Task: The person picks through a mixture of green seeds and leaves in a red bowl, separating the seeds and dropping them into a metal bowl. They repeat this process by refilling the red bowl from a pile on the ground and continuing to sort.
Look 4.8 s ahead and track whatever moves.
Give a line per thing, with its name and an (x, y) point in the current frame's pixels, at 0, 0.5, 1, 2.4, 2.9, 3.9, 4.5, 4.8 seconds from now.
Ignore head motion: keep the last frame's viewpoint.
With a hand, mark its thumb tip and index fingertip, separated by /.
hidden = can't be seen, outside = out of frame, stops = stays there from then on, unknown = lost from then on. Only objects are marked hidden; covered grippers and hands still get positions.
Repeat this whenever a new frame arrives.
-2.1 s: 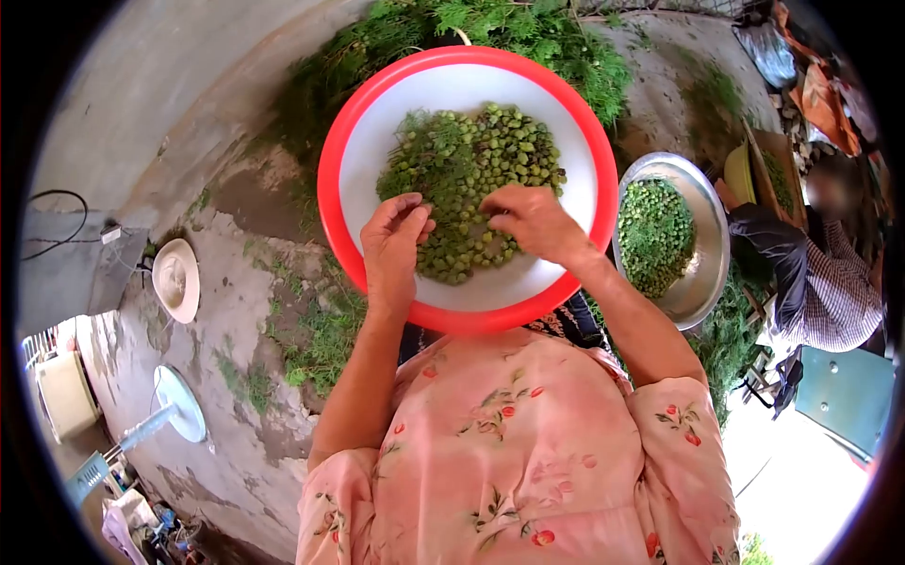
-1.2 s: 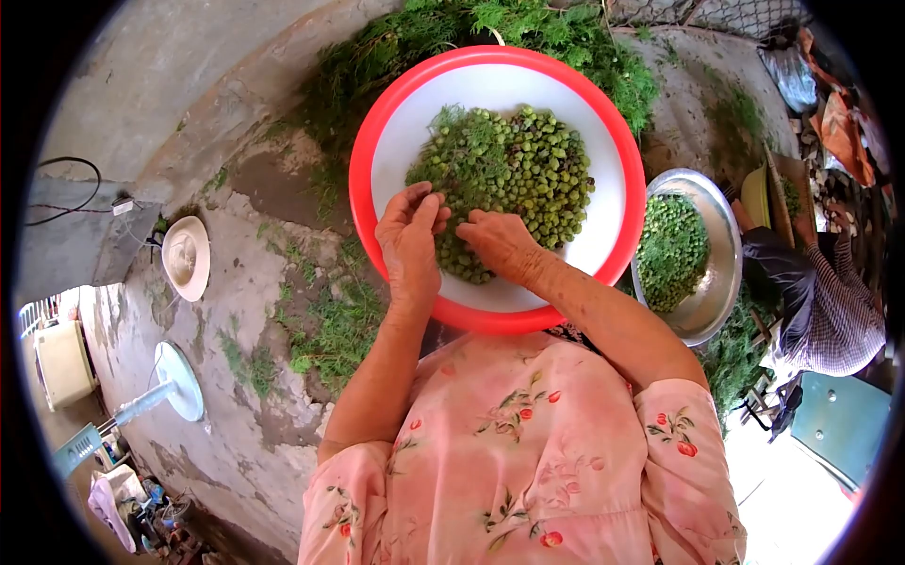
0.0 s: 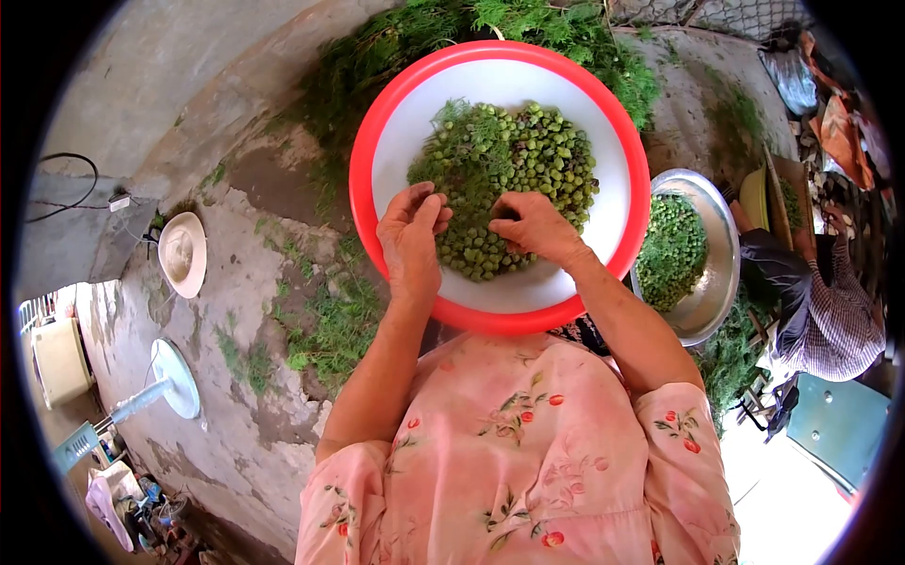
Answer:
left hand: (432, 196)/(432, 185) (436, 194)/(434, 182) (440, 193)/(440, 183) (486, 230)/(486, 219) (492, 247)/(493, 234) (434, 197)/(433, 186) stops
right hand: (497, 225)/(500, 223) (683, 226)/(684, 216) (504, 225)/(490, 219) (501, 209)/(496, 208) (541, 193)/(536, 188) (495, 278)/(473, 277) (556, 209)/(542, 198) (560, 244)/(556, 244)

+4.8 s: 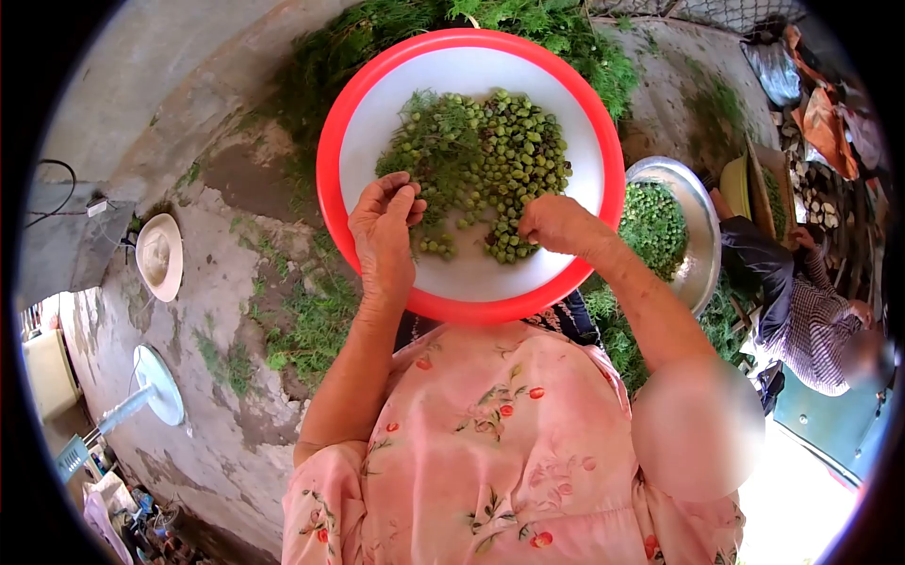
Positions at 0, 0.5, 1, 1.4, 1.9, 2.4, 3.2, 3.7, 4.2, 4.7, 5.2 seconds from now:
thin green twig: hidden hidden hidden hidden hidden hidden hidden hidden hidden (454, 140) (499, 172)
left hand: (405, 188)/(407, 177) (409, 187)/(411, 177) (411, 188)/(414, 179) (414, 190)/(417, 179) (478, 233)/(478, 218) (486, 257)/(490, 238) (464, 222)/(467, 213) (420, 132)/(422, 121) (431, 147)/(427, 130) (443, 141)/(438, 133) (483, 173)/(484, 165)
right hand: (535, 232)/(530, 232) (533, 239)/(533, 243) (547, 224)/(541, 223) (542, 236)/(540, 232) (507, 231)/(507, 228) (601, 230)/(603, 224) (578, 229)/(592, 201) (578, 236)/(591, 208) (575, 237)/(589, 207) (579, 228)/(597, 203) (519, 184)/(526, 166)

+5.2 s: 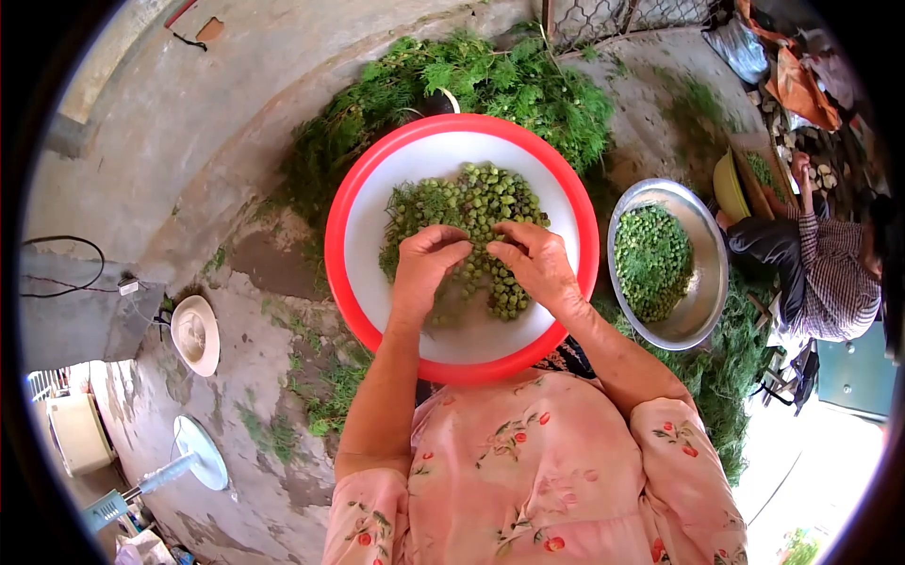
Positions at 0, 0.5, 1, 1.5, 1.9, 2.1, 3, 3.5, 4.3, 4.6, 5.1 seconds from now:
thin green twig: (478, 242) (481, 254) (501, 224) hidden hidden hidden hidden hidden hidden hidden hidden
left hand: (466, 245)/(466, 238) (473, 248)/(474, 245) (450, 232)/(459, 242) (423, 225)/(427, 228) (407, 227)/(411, 229) (403, 227)/(407, 229) (394, 236)/(400, 236) stops
right hand: (496, 250)/(500, 232) (490, 260)/(487, 255) (537, 232)/(532, 230) (640, 278)/(643, 269) (482, 285)/(474, 277) (458, 306)/(448, 296) (458, 281)/(456, 266) (457, 280)/(454, 260) (457, 301)/(445, 276) (455, 292)/(448, 281) (460, 276)/(456, 262)

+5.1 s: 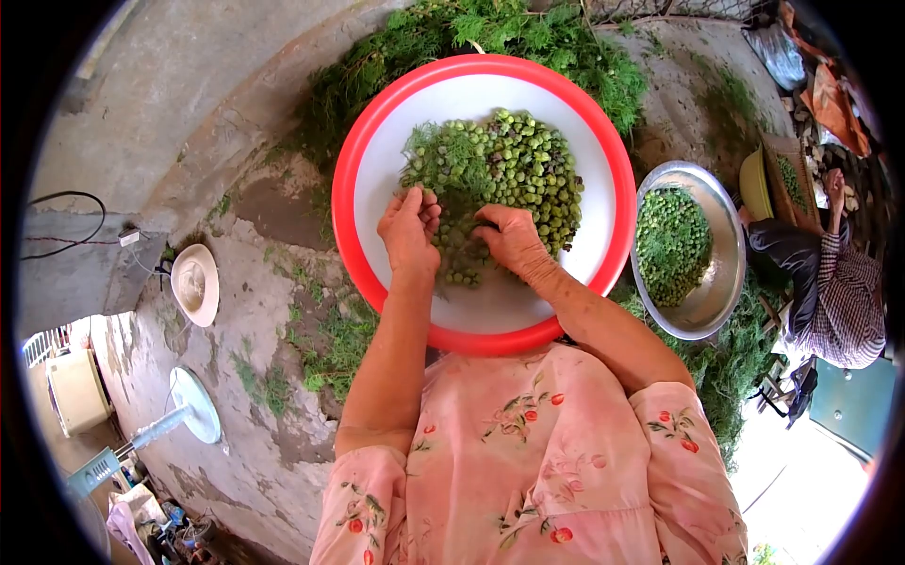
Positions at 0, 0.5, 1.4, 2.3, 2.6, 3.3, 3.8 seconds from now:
left hand: (414, 188)/(418, 189) (404, 173)/(383, 153) (389, 164)/(365, 147) (390, 168)/(368, 153) (390, 168)/(369, 154) (441, 180)/(431, 166) (469, 208)/(469, 200)
right hand: (479, 233)/(476, 217) (481, 216)/(479, 207) (683, 240)/(690, 225) (467, 255)/(456, 249) (468, 262)/(455, 252) (474, 233)/(473, 226) (485, 213)/(484, 206)

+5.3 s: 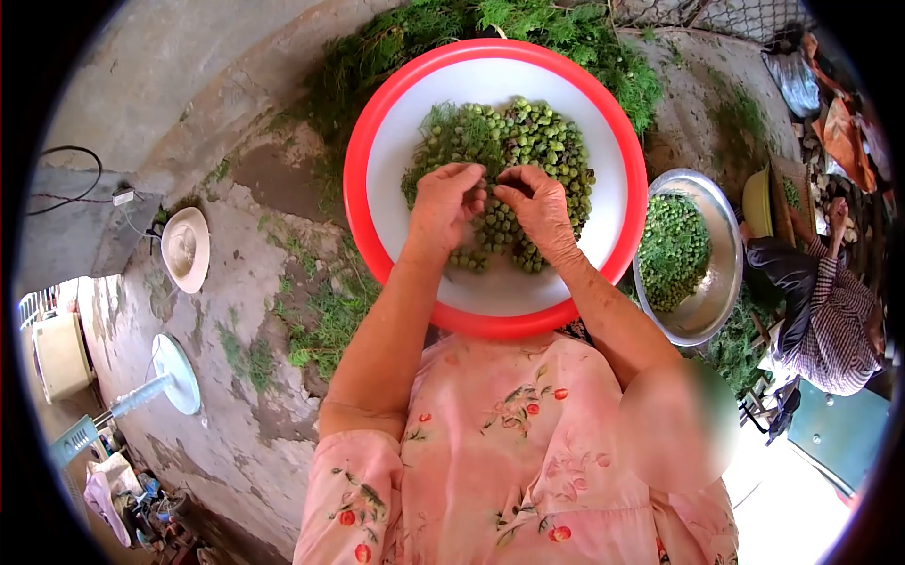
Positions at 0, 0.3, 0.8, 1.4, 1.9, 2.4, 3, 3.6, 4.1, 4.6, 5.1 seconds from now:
small bunch of green leaf sprigs: hidden hidden hidden (480, 201) (491, 201) (471, 196) (446, 177) (474, 191) (445, 170) (437, 170) (437, 172)
left hand: (475, 166)/(478, 168) (447, 153)/(454, 157) (446, 154)/(455, 160) (484, 172)/(487, 190) (496, 186)/(499, 193) (482, 172)/(484, 179) (448, 153)/(452, 153) (473, 169)/(479, 177) (435, 145)/(446, 151) (428, 145)/(439, 150) (429, 148)/(438, 154)
right hand: (496, 199)/(493, 188) (497, 233)/(483, 224) (497, 245)/(497, 238) (510, 195)/(512, 187) (504, 191)/(505, 180) (515, 176)/(515, 169) (456, 253)/(457, 244) (488, 196)/(488, 192) (472, 225)/(458, 209) (453, 265)/(423, 252) (455, 256)/(449, 250)

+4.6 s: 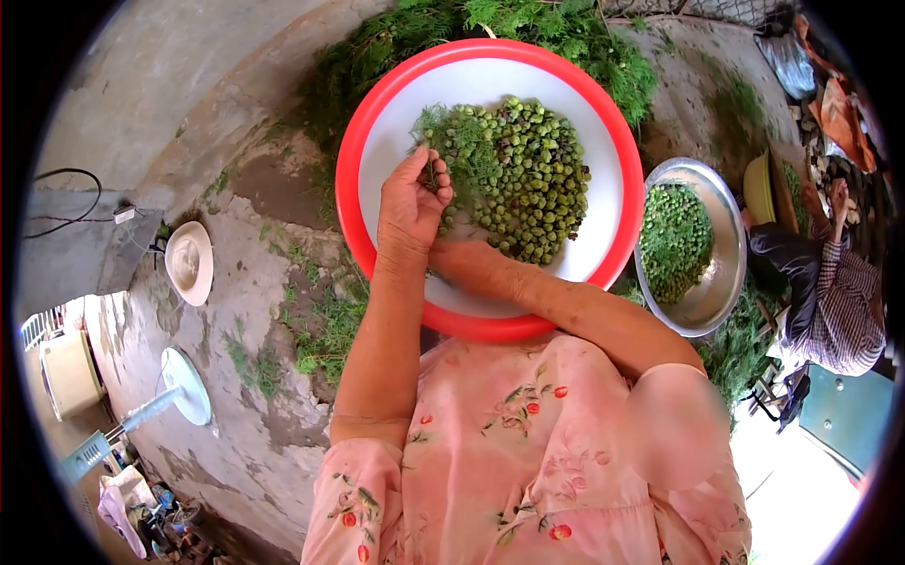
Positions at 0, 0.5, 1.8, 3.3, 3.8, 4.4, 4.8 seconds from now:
small bunch of green leaf sprigs: (428, 174) (429, 176) (502, 186) (514, 185) (540, 183) (724, 244) hidden
left hand: (419, 149)/(430, 154) (420, 152)/(429, 157) (481, 160)/(496, 166) (505, 195)/(508, 203) (516, 204)/(516, 212) (511, 213)/(517, 199) (480, 171)/(481, 159)
right hand: (451, 268)/(420, 255) (452, 258)/(446, 253) (497, 197)/(497, 198) (521, 174)/(516, 176) (540, 177)/(536, 177) (713, 243)/(724, 227) (606, 221)/(603, 209)

